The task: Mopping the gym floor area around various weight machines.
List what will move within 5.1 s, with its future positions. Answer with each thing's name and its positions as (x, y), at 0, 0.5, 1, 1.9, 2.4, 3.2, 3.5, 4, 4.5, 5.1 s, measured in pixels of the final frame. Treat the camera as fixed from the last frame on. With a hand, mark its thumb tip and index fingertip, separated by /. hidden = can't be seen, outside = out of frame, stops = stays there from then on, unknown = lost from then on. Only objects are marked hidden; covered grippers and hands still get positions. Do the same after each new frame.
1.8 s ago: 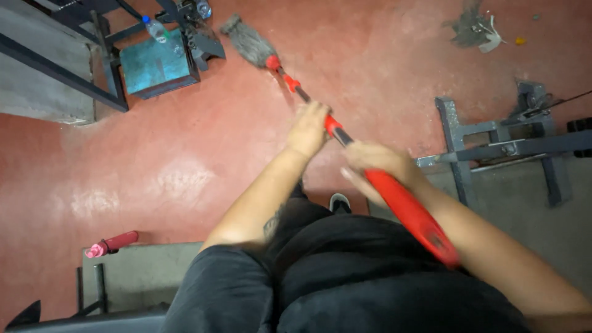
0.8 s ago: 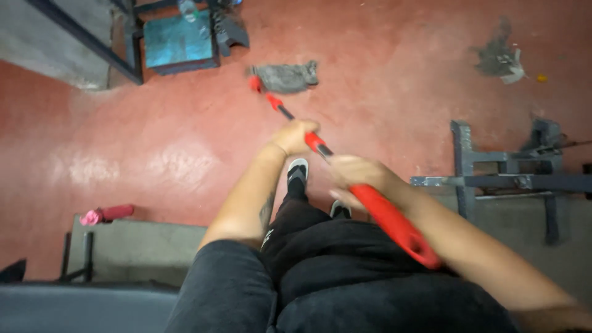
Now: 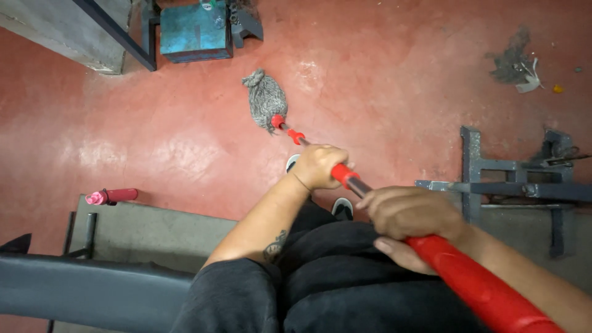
red-handled string mop: (343, 174) (295, 145) (340, 199) (215, 104) (202, 80) (146, 69) (150, 51) (160, 29) (153, 67) (176, 75)
left hand: (349, 165)/(339, 164) (305, 143)/(296, 136) (359, 185)/(343, 179) (245, 100)/(238, 103) (253, 86)/(247, 87) (178, 72)/(175, 73) (184, 65)/(179, 62) (199, 40)/(193, 45) (180, 79)/(173, 73) (207, 71)/(196, 82)
right hand: (373, 236)/(397, 240) (310, 203)/(320, 196) (366, 297)/(394, 293) (203, 140)/(212, 130) (133, 93)/(154, 79) (142, 81)/(144, 70) (134, 31)/(143, 19) (138, 8)/outside (153, 63)/(152, 48) (183, 78)/(179, 58)

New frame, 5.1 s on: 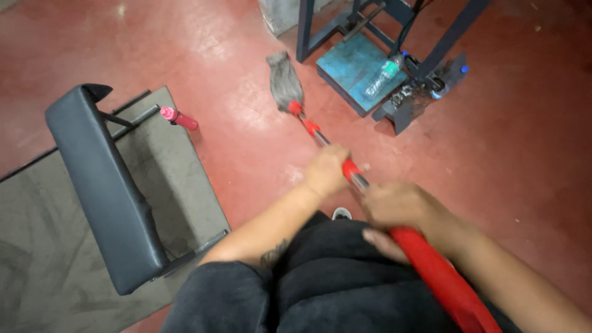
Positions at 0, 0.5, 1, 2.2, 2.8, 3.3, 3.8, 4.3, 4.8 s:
red-handled string mop: (351, 170) (356, 139) (342, 79) (372, 141) (351, 121) (285, 87) (313, 89) (362, 119) (322, 145)
left hand: (366, 168)/(348, 160) (369, 148)/(363, 142) (356, 99)/(350, 93) (380, 147)/(365, 134) (360, 117)/(349, 123) (296, 96)/(292, 91) (319, 96)/(310, 95) (363, 122)/(353, 118) (350, 199)/(358, 143)
right hand: (365, 232)/(384, 227) (363, 194)/(390, 183) (345, 102)/(366, 89) (413, 183)/(437, 163) (378, 158)/(399, 142) (307, 112)/(309, 104) (339, 109)/(344, 97) (414, 157)/(423, 133) (361, 180)/(368, 173)

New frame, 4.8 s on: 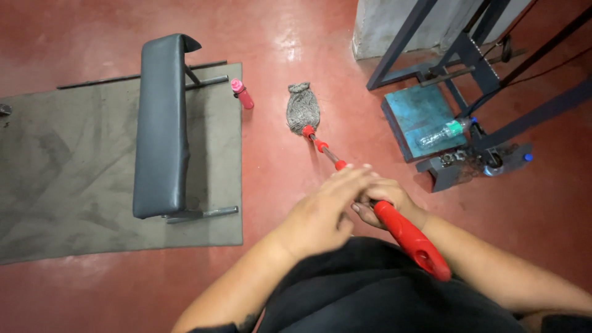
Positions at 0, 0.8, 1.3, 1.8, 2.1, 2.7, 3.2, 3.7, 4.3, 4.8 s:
red-handled string mop: (340, 166) (254, 214) (277, 217) (308, 157) (319, 121) (298, 114) (265, 175) (287, 225) (273, 166) (246, 99)
left hand: (340, 214)/(367, 172) outside/(265, 312) (299, 332)/(282, 325) (339, 233)/(331, 228) (351, 179)/(346, 174) (325, 173)/(317, 164) (299, 260)/(284, 251) outside/(311, 329) (306, 245)/(291, 240) (273, 141)/(261, 134)
right hand: (356, 208)/(365, 206) (269, 246)/(259, 214) (277, 221)/(285, 215) (308, 182)/(307, 169) (318, 149)/(317, 141) (295, 136)/(300, 127) (271, 190)/(276, 171) (290, 225)/(292, 212) (283, 181)/(281, 174) (258, 137)/(251, 122)

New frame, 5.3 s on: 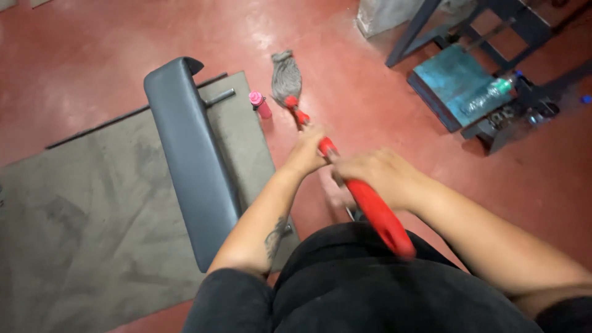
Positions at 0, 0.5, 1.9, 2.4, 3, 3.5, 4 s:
red-handled string mop: (327, 146) (372, 197) outside (332, 274) outside (340, 220) outside
left hand: (337, 158)/(326, 130) (370, 194)/(367, 189) (387, 316)/(386, 304) (323, 244)/(322, 237) outside/(392, 330) (332, 207)/(337, 190) (399, 327)/(391, 314)
right hand: (337, 206)/(346, 184) (386, 328)/(401, 303) outside outside outside (349, 310)/(358, 310) outside

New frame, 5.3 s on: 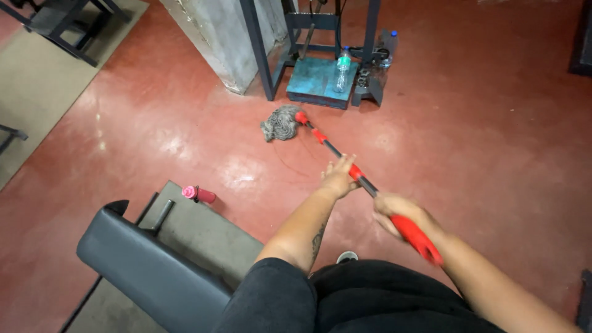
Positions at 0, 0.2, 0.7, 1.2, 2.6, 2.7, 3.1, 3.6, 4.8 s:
red-handled string mop: (354, 172) (388, 192) (419, 226) (404, 207) (420, 322) (421, 293) outside outside outside
left hand: (361, 188)/(352, 158) (384, 200)/(386, 184) (409, 229)/(408, 223) (392, 206)/(394, 192) (417, 295)/(426, 288) (417, 282)/(427, 265) outside/(494, 317) outside outside
right hand: (379, 220)/(386, 219) (417, 247)/(427, 249) (455, 300)/(475, 308) (426, 266)/(438, 269) outside outside outside outside outside

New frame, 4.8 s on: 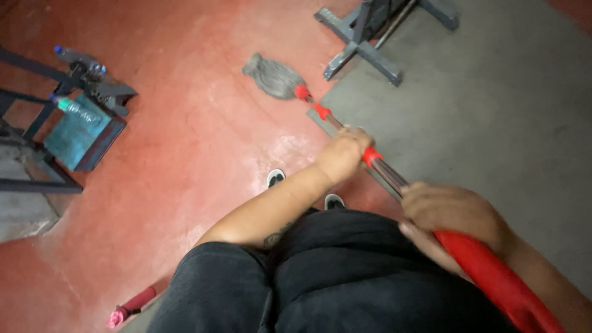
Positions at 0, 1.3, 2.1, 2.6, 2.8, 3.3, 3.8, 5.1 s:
red-handled string mop: (370, 156) (340, 183) (246, 185) (351, 246) (428, 263) (334, 309) (262, 274) (283, 181)
left hand: (361, 150)/(365, 138) (348, 182)/(344, 174) (257, 180)/(252, 178) (351, 231)/(343, 227) (424, 269)/(414, 257) (335, 265)/(325, 264) (270, 238)/(261, 239) (300, 171)/(270, 156)
right hand: (399, 218)/(415, 223) (407, 288)/(434, 279) (286, 232)/(288, 228) (480, 319)/(499, 318) outside outside outside (324, 236)/(329, 234)

